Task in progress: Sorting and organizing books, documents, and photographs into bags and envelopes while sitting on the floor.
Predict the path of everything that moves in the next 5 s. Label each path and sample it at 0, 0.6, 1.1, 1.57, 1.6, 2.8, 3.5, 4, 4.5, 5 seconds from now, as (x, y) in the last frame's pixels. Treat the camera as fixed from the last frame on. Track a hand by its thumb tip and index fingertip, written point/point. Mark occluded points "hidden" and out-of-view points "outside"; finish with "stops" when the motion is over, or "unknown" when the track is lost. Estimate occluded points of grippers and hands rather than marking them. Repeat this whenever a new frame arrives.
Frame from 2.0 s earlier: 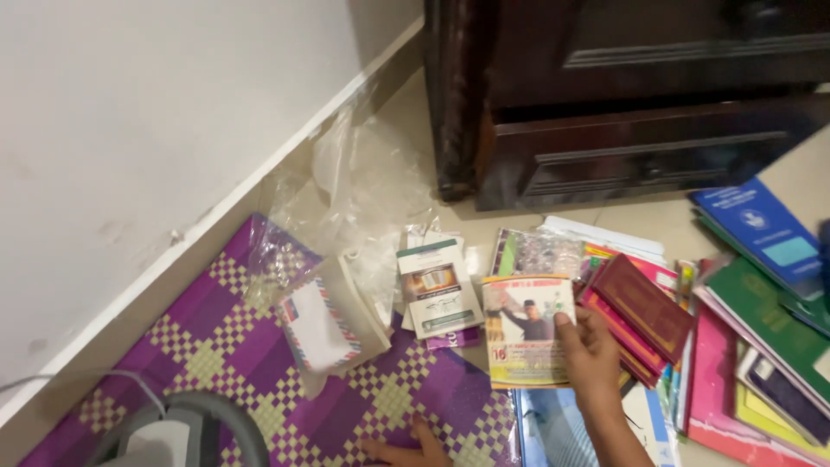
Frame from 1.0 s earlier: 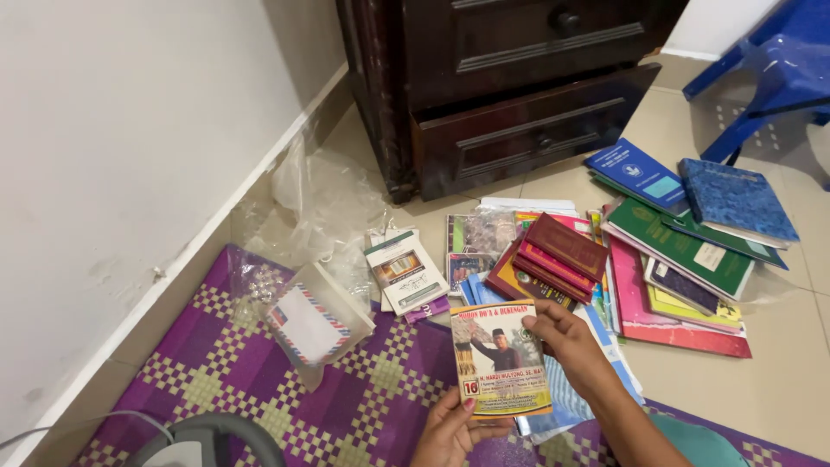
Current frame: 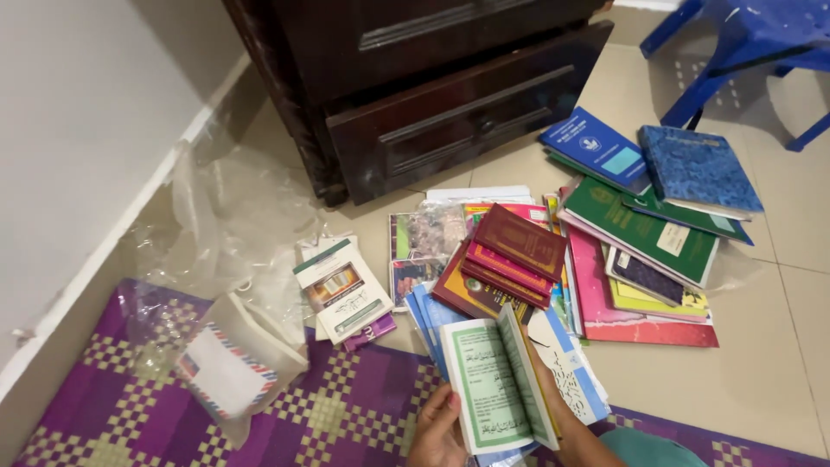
yellow Surat Yasin booklet with a portrait on the back: (499, 384) (482, 382) (466, 371) (463, 367) (468, 363) (480, 344) (479, 355) (471, 355) (460, 363) (449, 363)
left hand: (454, 396)/(464, 379) (446, 403)/(468, 372) (409, 379)/(463, 348) (451, 389)/(455, 369) (455, 388)/(457, 372) (443, 375)/(433, 346) (443, 386)/(437, 351) (435, 388)/(429, 356) (403, 366)/(415, 354) (450, 376)/(413, 335)
right hand: (525, 336)/(496, 356) (494, 342)/(485, 329) (484, 354)/(494, 316) (478, 364)/(485, 327) (475, 370)/(480, 327) (521, 328)/(497, 321) (508, 342)/(492, 324) (501, 347)/(489, 326) (498, 354)/(482, 342) (476, 363)/(467, 346)

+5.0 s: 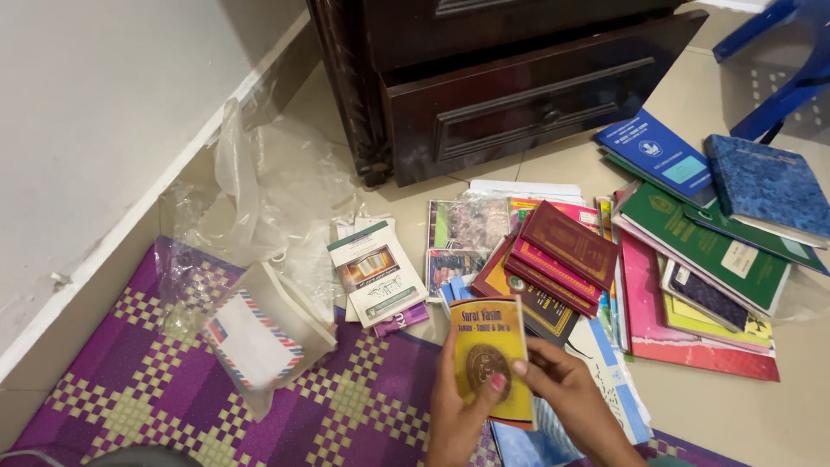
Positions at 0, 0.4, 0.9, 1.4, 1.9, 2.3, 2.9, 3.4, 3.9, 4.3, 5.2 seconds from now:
yellow Surat Yasin booklet with a portrait on the back: (492, 359) (488, 363) (492, 347) (490, 344) (488, 345) (490, 350) (502, 340) (484, 341) (506, 342) (479, 363) (346, 407)
left hand: (498, 373)/(453, 325) (523, 411)/(473, 332) (439, 382)/(463, 346) (426, 384)/(449, 342) (429, 384)/(457, 340) (428, 382)/(462, 337) (455, 369)/(441, 336) (500, 383)/(491, 350) (448, 366)/(466, 342) (463, 375)/(421, 324) (355, 392)/(337, 367)
right hand: (521, 362)/(509, 343) (503, 380)/(500, 343) (567, 328)/(533, 330) (574, 324)/(543, 325) (568, 328)/(537, 329) (577, 331)/(552, 332) (593, 329)/(574, 330) (528, 358)/(526, 346) (584, 327)/(566, 328) (505, 377)/(500, 343) (388, 296)/(414, 253)

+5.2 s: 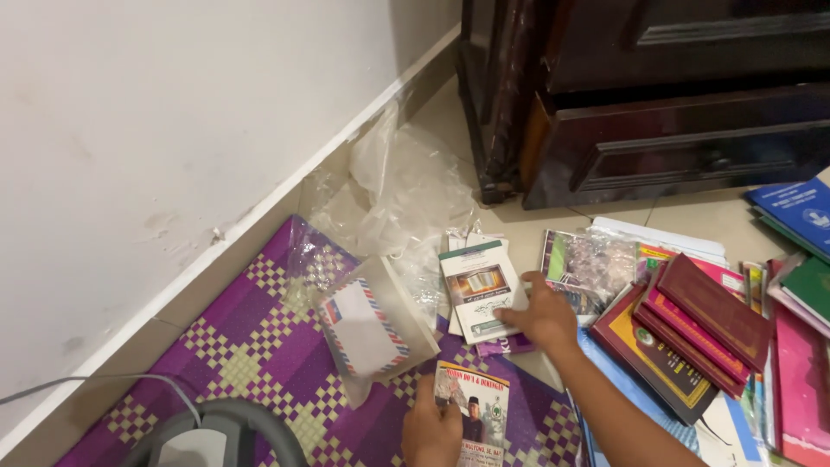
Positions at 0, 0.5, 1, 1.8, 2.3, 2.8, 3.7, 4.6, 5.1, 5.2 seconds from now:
yellow Surat Yasin booklet with a portrait on the back: (472, 418) (471, 419) (501, 432) stops
white and green Arabic prayer book: (485, 289) (536, 287) (571, 374) (572, 423) (541, 433) (541, 431) (621, 423) (594, 396) (596, 377) (607, 400)
left hand: (452, 403)/(435, 373) (451, 393)/(433, 370) (488, 367)/(500, 346) (490, 395)/(532, 385) unknown
right hand: (497, 314)/(529, 277) (571, 303)/(574, 297) (624, 375)/(614, 362) (608, 418)/(581, 419) (600, 420)/(585, 429) (597, 419)/(584, 431) (675, 423)/(665, 399) (632, 415)/(626, 372) (607, 436)/(610, 386) (595, 444)/(591, 396)

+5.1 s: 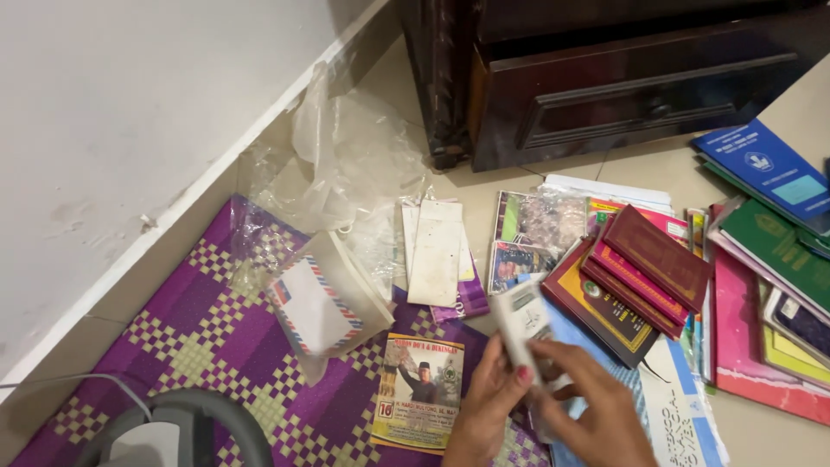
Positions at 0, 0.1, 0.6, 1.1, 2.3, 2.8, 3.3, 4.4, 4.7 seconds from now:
yellow Surat Yasin booklet with a portrait on the back: (418, 393) (418, 393) (418, 393) (427, 390) (435, 390) (419, 399) (351, 387) (410, 379) (414, 383)
white and green Arabic prayer book: (525, 331) (537, 351) (523, 363) (535, 360) (534, 360) (541, 356) (459, 387) (464, 435) (464, 435)
left hand: (523, 366)/(519, 323) (513, 357)/(517, 331) (483, 354)/(492, 330) (398, 350)/(378, 343) (404, 371)/(385, 363) (381, 370)/(381, 362) (311, 378)/(312, 338) (433, 349)/(417, 313) (429, 354)/(428, 329)
right hand: (546, 385)/(548, 338) (534, 394)/(529, 349) (558, 362)/(557, 331) (565, 362)/(561, 340) (567, 361)/(561, 340) (568, 358)/(564, 329) (425, 418)/(425, 375) (504, 344)/(499, 327) (504, 348)/(499, 331)

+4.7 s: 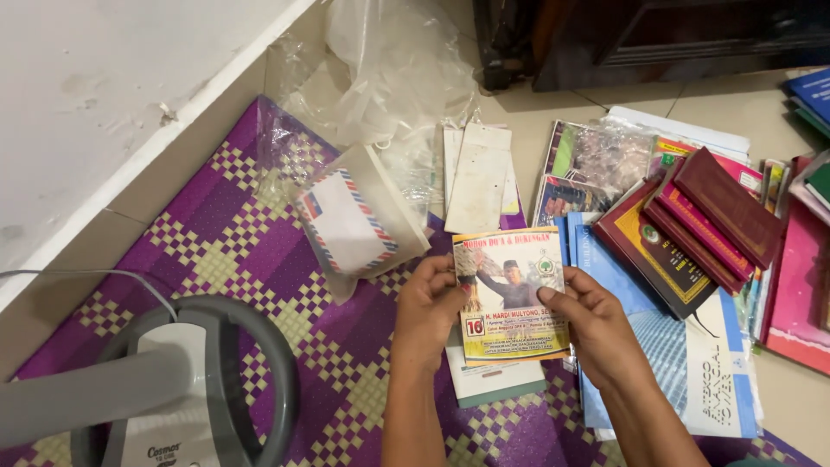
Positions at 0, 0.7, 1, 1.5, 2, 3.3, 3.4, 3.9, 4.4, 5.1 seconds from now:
yellow Surat Yasin booklet with a portrait on the back: (511, 294) (437, 254) (436, 256) (437, 259) (437, 259) (435, 262) (433, 262) (456, 291) (492, 315) (491, 326)
white and green Arabic prayer book: (495, 374) (485, 341) (485, 340) (564, 322) (536, 363) (502, 343) (499, 341) (500, 352) (512, 383) (512, 383)
left hand: (465, 290)/(465, 264) (392, 270)/(372, 251) (391, 272)/(374, 251) (390, 272)/(375, 254) (385, 273)/(373, 252) (380, 275)/(370, 250) (380, 274)/(370, 250) (411, 283)/(406, 259) (447, 300)/(449, 281) (443, 300)/(438, 302)
right hand: (546, 292)/(541, 275) (438, 398)/(476, 316) (456, 393)/(474, 312) (611, 343)/(606, 318) (578, 320)/(560, 313) (543, 343)/(537, 324) (541, 344)/(536, 322) (545, 349)/(546, 320) (539, 333)/(538, 312) (533, 334)/(538, 315)

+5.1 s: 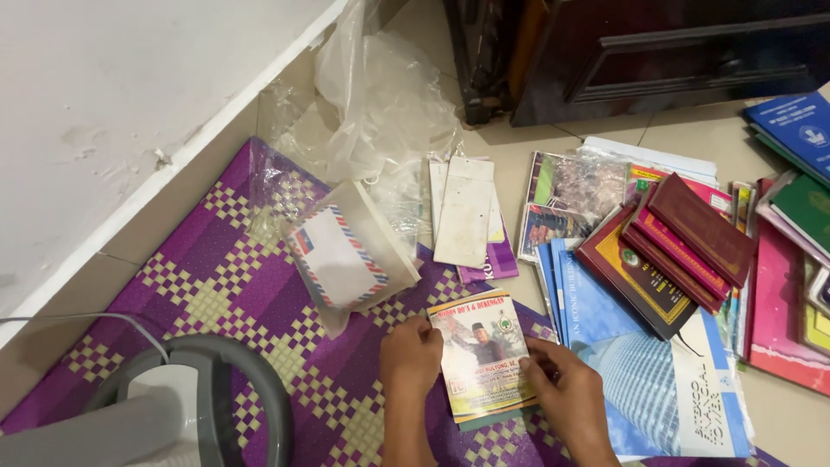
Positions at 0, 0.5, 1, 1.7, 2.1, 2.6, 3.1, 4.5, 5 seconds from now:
yellow Surat Yasin booklet with a portrait on the back: (482, 357) (469, 344) (458, 329) stops
purple Sinar Dunia receipt book: (493, 261) (493, 261) (493, 261) (493, 261) (465, 260) (476, 223) (474, 265) (556, 333) (424, 298)
cream paper slip: (464, 211) (464, 211) (458, 207) (487, 184) (501, 189) (501, 189) (501, 189) (501, 189) (496, 184)
white receipt slip: (438, 195) (438, 195) (438, 195) (438, 195) (438, 195) (456, 179) (443, 177) stops
left hand: (435, 333)/(430, 335) (433, 334)/(426, 335) (429, 329)/(421, 328) (432, 325)/(419, 320) (431, 325)/(418, 318) (416, 311)/(409, 304) (429, 294)/(435, 271) (519, 358)/(532, 305) (407, 306)/(393, 285)
right hand: (524, 363)/(529, 344) (495, 309)/(503, 285) (448, 264)/(448, 233) (519, 230)/(511, 215) (462, 294)/(463, 246) (495, 261)/(488, 235) (534, 293)/(520, 276) (550, 296)/(524, 297) (513, 227)/(523, 204)

